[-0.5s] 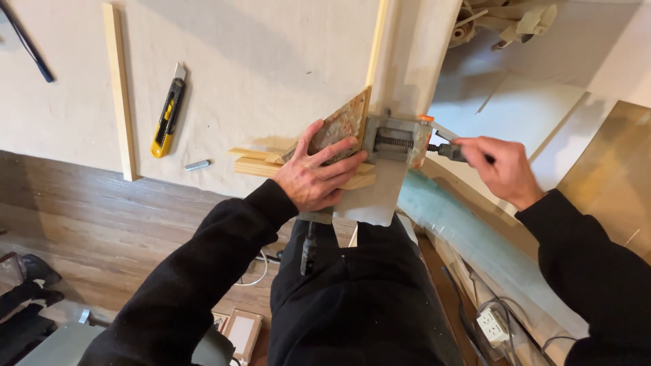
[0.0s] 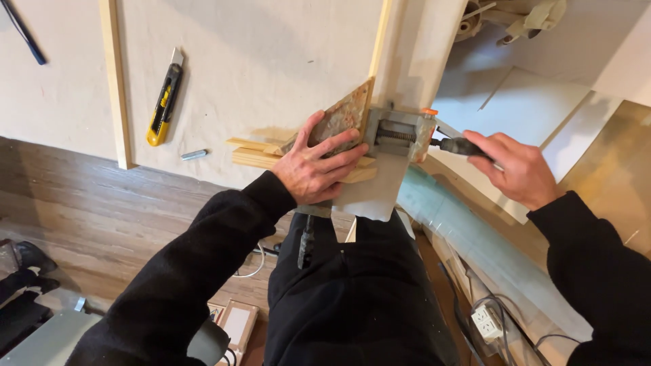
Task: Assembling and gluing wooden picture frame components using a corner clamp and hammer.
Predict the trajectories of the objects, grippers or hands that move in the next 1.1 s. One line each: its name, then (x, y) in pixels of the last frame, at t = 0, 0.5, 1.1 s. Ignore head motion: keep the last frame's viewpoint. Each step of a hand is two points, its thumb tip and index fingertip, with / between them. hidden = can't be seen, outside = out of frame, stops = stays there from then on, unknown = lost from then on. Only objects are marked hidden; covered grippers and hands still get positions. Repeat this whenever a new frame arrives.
right hand: (471, 158)/(470, 136) (466, 159)/(472, 141) (457, 149)/(456, 137)

